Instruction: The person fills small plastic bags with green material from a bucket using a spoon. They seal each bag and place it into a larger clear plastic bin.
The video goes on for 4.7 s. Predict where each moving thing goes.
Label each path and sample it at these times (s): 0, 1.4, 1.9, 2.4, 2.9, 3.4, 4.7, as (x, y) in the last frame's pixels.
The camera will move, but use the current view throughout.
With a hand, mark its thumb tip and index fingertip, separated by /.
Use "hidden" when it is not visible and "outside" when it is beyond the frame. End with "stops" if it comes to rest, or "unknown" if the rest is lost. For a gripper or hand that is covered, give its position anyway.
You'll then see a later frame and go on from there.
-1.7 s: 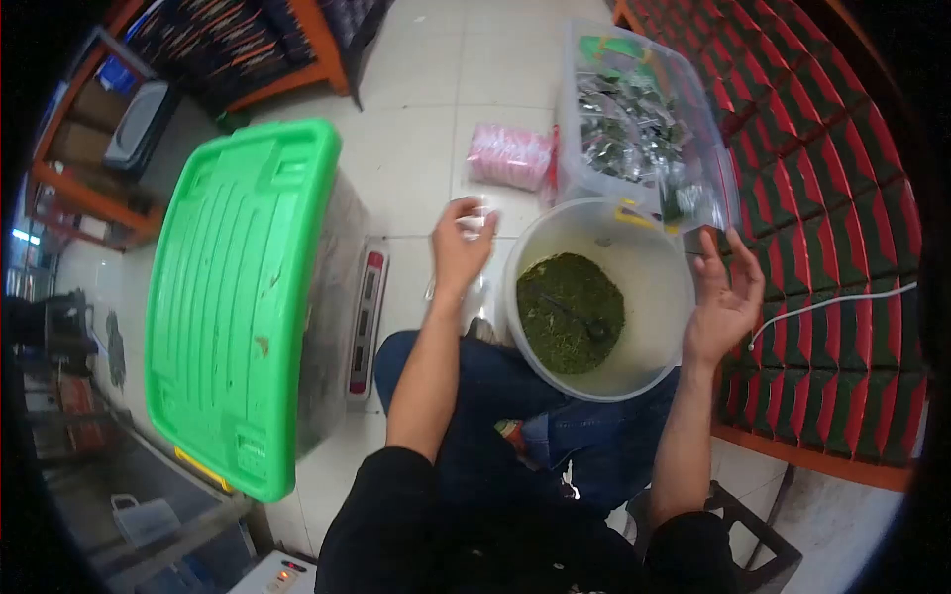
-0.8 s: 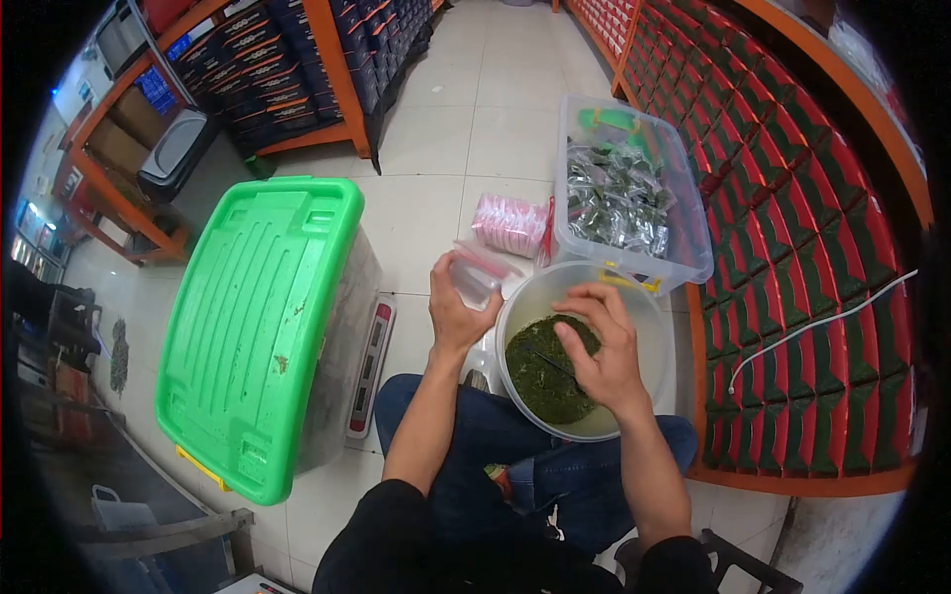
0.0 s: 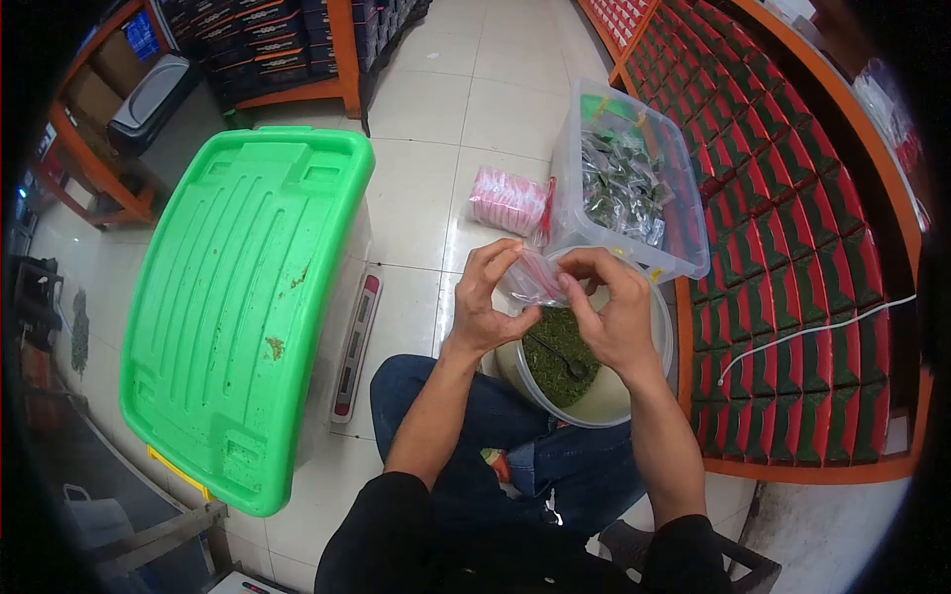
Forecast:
clear plastic wrapper: (529, 279) (474, 276) (443, 328) stops
stack of small red-striped zip bags: (536, 276) (568, 262) (528, 316) (597, 406) (635, 341) (611, 347) (597, 334)
left hand: (532, 300)/(520, 248) (491, 311)/(465, 256) (552, 325)/(529, 267) (624, 383)/(645, 374) (618, 315)/(648, 313) (636, 342)/(636, 344) (615, 335)/(606, 333)
right hand: (566, 280)/(568, 265) (576, 274)/(579, 263) (523, 343)/(519, 318) (580, 404)/(648, 346) (632, 355)/(640, 330) (630, 346)/(636, 324) (632, 337)/(634, 346)

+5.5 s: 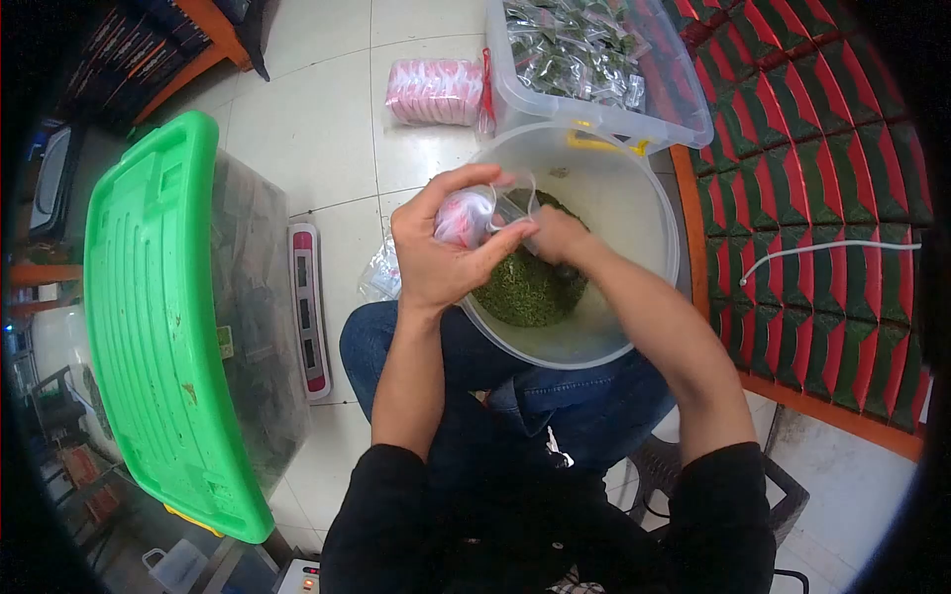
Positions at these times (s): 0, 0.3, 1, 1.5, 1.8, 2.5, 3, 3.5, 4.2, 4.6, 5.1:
stack of small red-striped zip bags: (464, 218) (451, 219) (482, 232) (507, 238) (505, 227) (546, 224) (550, 231) (565, 244) (517, 257) (543, 274) (568, 304)
black long-handled spoon: hidden hidden (563, 234) (697, 215) (664, 227) (618, 236) (620, 243) (703, 257) hidden hidden hidden
small clear zip bag: (514, 203) (512, 213) (536, 218) (566, 232) (555, 259) (579, 273) (571, 267) (588, 234) (588, 256) (604, 272) hidden
left hand: (522, 221)/(492, 168) (514, 231)/(488, 178) (542, 245)/(523, 183) (538, 226)/(537, 204) (536, 221)/(537, 202) (573, 233)/(593, 214) (596, 266)/(574, 235) (600, 254)/(582, 205) (569, 248)/(563, 240) (587, 268)/(578, 251) (596, 324)/(591, 247)
right hand: (525, 234)/(529, 232) (510, 238)/(511, 234) (549, 242)/(543, 253) (730, 200)/(710, 201) (684, 202)/(668, 205) (604, 245)/(595, 243) (608, 248)/(594, 242) (684, 245)/(697, 236) (616, 256)/(622, 240) (613, 260)/(619, 220) (594, 282)/(591, 274)

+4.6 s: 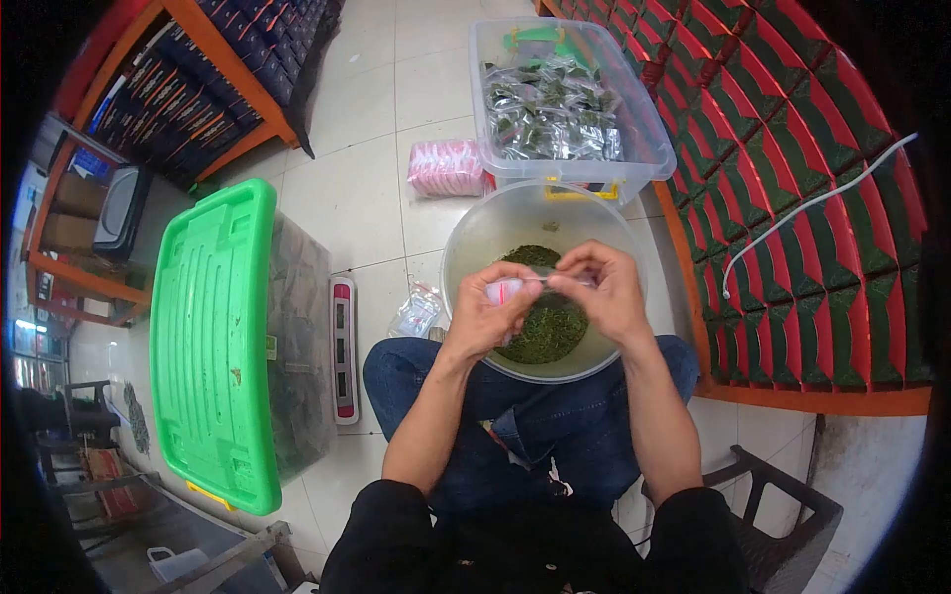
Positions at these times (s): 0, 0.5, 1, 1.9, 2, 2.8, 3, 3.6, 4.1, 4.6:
stack of small red-striped zip bags: (504, 293) (522, 313) (510, 311) (517, 279) (504, 271) (422, 244) (419, 246) (472, 263) (479, 254) (487, 262)
black long-handled spoon: hidden hidden hidden hidden hidden hidden hidden (565, 268) (533, 252) (546, 248)
small clear zip bag: hidden hidden (550, 302) (540, 263) (537, 248) (453, 236) (449, 236) (498, 265) (509, 290) (524, 290)
left hand: (536, 285)/(532, 274) (553, 331)/(546, 271) (540, 314)/(537, 311) (529, 268)/(518, 271) (518, 263)/(508, 262) (462, 255)/(447, 210) (460, 259)/(443, 205) (516, 287)/(492, 220) (515, 264)/(510, 243) (522, 283)/(530, 249)
right hand: (556, 275)/(559, 244) (535, 290)/(532, 284) (550, 293)/(553, 284) (544, 267)/(557, 278) (558, 257)/(572, 273) (510, 281)/(513, 282) (499, 277)/(500, 273) (564, 268)/(559, 278) (530, 258)/(524, 262) (541, 260)/(540, 266)

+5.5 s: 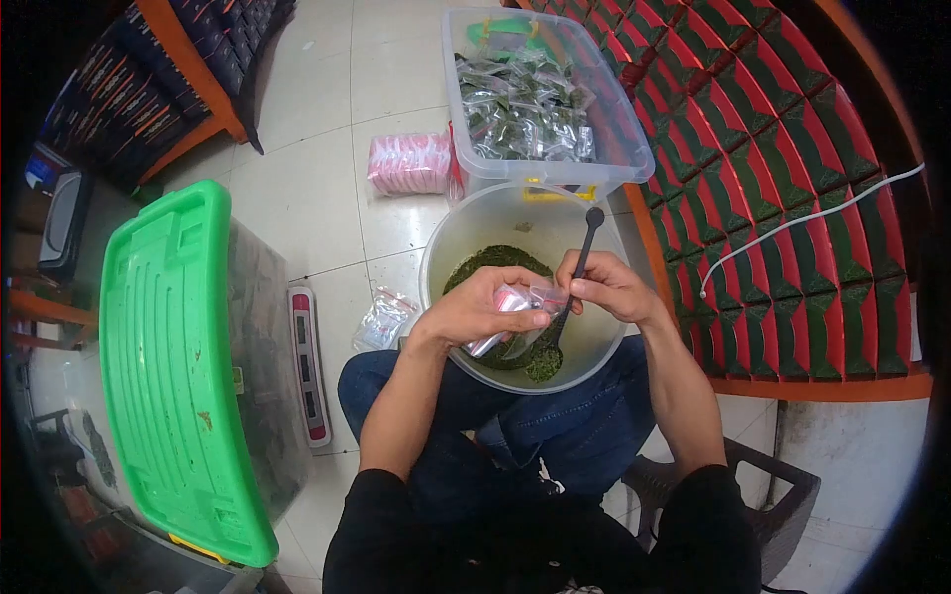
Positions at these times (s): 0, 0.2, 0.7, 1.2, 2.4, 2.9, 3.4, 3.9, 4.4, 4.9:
stack of small red-striped zip bags: (505, 307) (505, 308) (507, 282) (494, 278) (464, 278) (484, 276) (482, 291) (508, 322) (497, 312) (501, 313)
black long-handled spoon: (572, 285) (571, 286) (617, 246) hidden (520, 312) (520, 312) (520, 312) hidden hidden hidden
small clear zip bag: (538, 315) (541, 306) (531, 267) (515, 260) hidden (530, 276) (527, 286) hidden hidden hidden
left hand: (548, 323)/(554, 296) (547, 325)/(550, 305) (524, 283)/(513, 247) (517, 277)/(496, 236) (498, 279)/(492, 271) (523, 265)/(515, 261) (521, 276)/(517, 278) (526, 330)/(520, 263) (529, 313)/(526, 305) (525, 312)/(520, 315)
right hand: (572, 287)/(565, 294) (567, 286)/(558, 292) (615, 250)/(613, 244) (549, 285)/(554, 264) (505, 263)/(505, 255) (552, 274)/(552, 253) (536, 283)/(536, 245) (525, 298)/(521, 281) (554, 278)/(570, 267) (533, 310)/(541, 321)

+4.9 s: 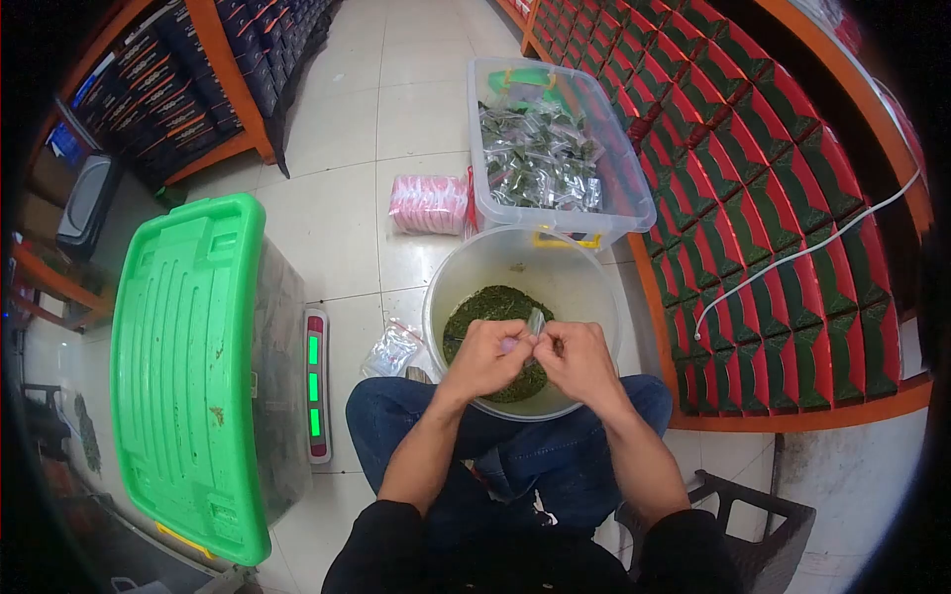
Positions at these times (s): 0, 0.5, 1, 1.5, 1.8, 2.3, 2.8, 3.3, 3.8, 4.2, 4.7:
stack of small red-striped zip bags: (508, 345) (491, 330) (432, 313) (439, 318) (459, 322) (484, 323) (474, 321) (477, 328) (494, 342) (483, 339) (493, 338)
black long-handled spoon: hidden hidden hidden (508, 311) (528, 320) (587, 268) (519, 329) hidden hidden hidden hidden
small clear zip bag: (535, 324) (526, 297) (461, 302) (471, 304) (489, 304) (502, 304) (500, 307) (527, 323) hidden hidden hidden
left hand: (530, 344)/(525, 347) (515, 320)/(506, 296) (485, 321)/(454, 271) (492, 325)/(460, 273) (506, 327)/(480, 274) (516, 317)/(488, 272) (503, 309)/(481, 275) (508, 313)/(507, 315) (531, 361)/(524, 303) (517, 339)/(516, 333) (518, 336)/(518, 351)
right hand: (538, 342)/(544, 353) (539, 306)/(552, 319) (489, 342)/(487, 339) (493, 336)/(493, 342) (517, 329)/(510, 338) (573, 269)/(578, 259) (527, 313)/(522, 300) (522, 314)/(527, 284) (508, 315)/(508, 309) (526, 305)/(533, 298) (524, 328)/(537, 337)

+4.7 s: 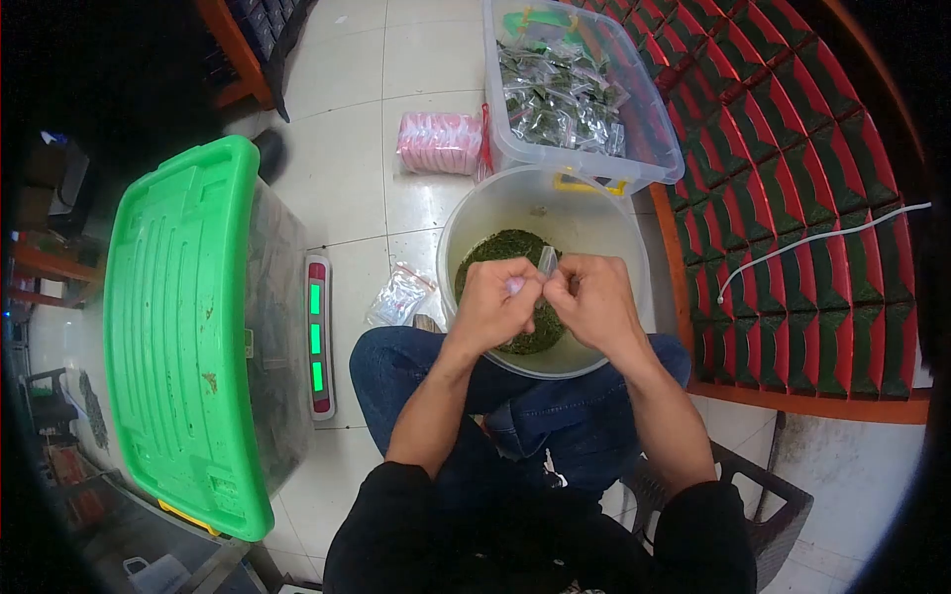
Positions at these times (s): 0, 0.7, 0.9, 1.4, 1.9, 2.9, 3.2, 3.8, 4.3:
stack of small red-striped zip bags: (514, 287) (462, 264) (454, 266) (459, 261) (501, 269) (497, 277) (497, 276) (528, 300) (510, 287)
black long-handled spoon: hidden hidden hidden (527, 245) (658, 217) (538, 316) stops
small clear zip bag: (547, 263) (492, 244) (486, 250) (486, 238) (524, 244) (554, 272) (554, 271) hidden hidden
left hand: (542, 286)/(541, 303) (513, 265)/(488, 213) (514, 272)/(484, 214) (515, 264)/(474, 207) (545, 264)/(512, 215) (536, 260)/(536, 258) (537, 258)/(535, 256) (560, 312)/(549, 240) (553, 280)/(550, 283)
right hand: (550, 278)/(563, 288) (511, 250)/(514, 254) (503, 271)/(501, 270) (511, 254)/(512, 271) (678, 205)/(665, 216) (574, 260)/(583, 228) (573, 263)/(584, 227) (564, 247)/(568, 230) (573, 250)/(572, 245)

